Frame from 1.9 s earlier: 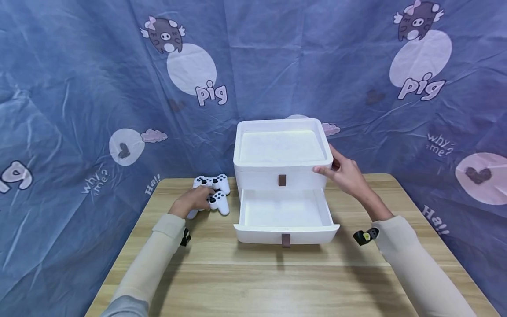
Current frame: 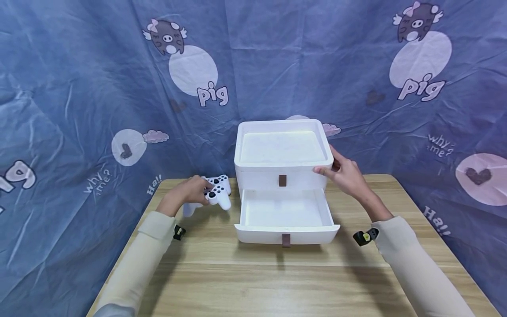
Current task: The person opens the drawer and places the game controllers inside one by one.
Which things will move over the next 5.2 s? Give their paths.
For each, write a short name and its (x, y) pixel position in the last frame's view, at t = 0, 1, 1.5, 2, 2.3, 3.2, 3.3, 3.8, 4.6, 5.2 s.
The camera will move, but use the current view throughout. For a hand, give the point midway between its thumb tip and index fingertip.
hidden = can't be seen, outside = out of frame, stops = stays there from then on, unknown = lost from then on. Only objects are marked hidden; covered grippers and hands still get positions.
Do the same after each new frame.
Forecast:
white game controller: (208, 196) (208, 189) (212, 188) (229, 186) (243, 185) (273, 189) (276, 190) (282, 194) (289, 204) (288, 208)
left hand: (214, 198) (216, 190) (222, 189) (239, 189) (247, 191) (279, 193) (282, 194) (290, 198) (296, 209) (295, 214)

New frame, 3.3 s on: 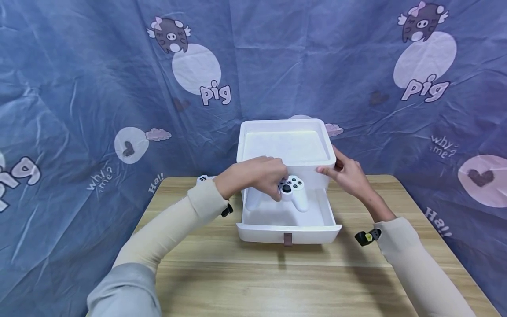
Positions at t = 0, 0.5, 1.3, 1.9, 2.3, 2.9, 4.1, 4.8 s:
white game controller: (278, 189) (284, 193) (290, 202) (291, 207) (290, 210) (288, 208) (284, 206) (284, 206)
left hand: (284, 193) (292, 198) (297, 209) (297, 213) (297, 213) (296, 213) (295, 209) (284, 228)

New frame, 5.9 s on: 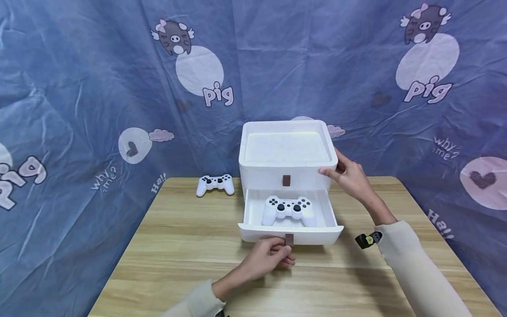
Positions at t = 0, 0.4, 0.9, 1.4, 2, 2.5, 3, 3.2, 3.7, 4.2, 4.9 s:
white drawer with brown tab: (289, 220) (289, 221) (289, 220) (288, 213) (287, 206) (286, 202) (286, 198) stops
left hand: (297, 252) (303, 248) (303, 247) (298, 233) (298, 218) (297, 207) (296, 202) (297, 202) (293, 208) (283, 217) (288, 219)

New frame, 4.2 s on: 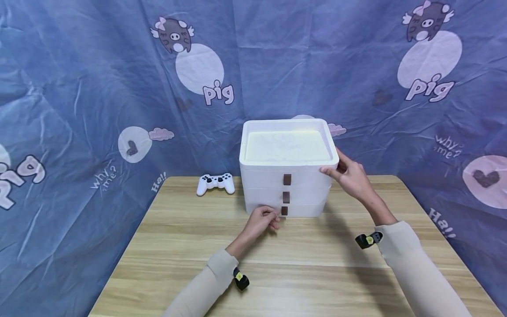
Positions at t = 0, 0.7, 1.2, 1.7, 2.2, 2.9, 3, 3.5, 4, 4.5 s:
white drawer with brown tab: (284, 210) (284, 210) (285, 211) (286, 210) (286, 214) (286, 219) (287, 220) (287, 225) (288, 230) (288, 231)
left hand: (284, 216) (288, 218) (293, 215) (295, 215) (295, 222) (296, 233) (296, 235) (297, 246) (299, 256) (299, 258)

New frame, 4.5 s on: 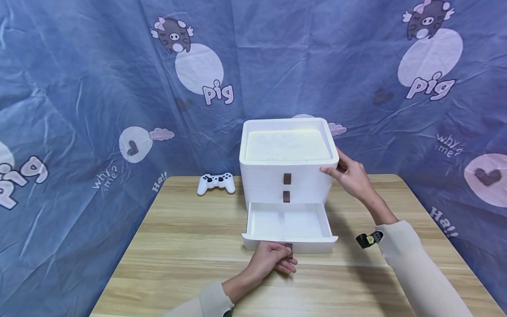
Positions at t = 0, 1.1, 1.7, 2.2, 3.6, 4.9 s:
left hand: (299, 257) (274, 231) (243, 201) (233, 185) (225, 178) (224, 191)

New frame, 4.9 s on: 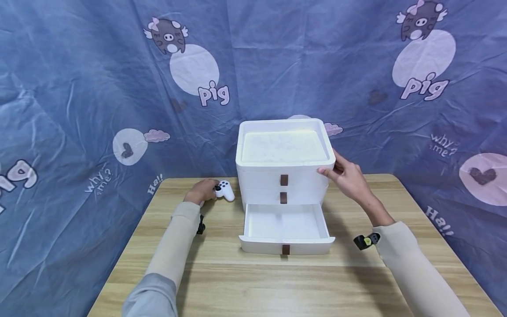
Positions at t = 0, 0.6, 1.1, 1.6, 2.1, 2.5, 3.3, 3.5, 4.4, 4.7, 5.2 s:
white game controller: (216, 189) (214, 190) (211, 190) (213, 192) (215, 196) (222, 200) (255, 206) (264, 207) (285, 212) (287, 214) (287, 218)
left hand: (221, 193) (219, 193) (217, 194) (220, 195) (224, 200) (232, 204) (262, 212) (271, 213) (293, 215) (294, 218) (294, 222)

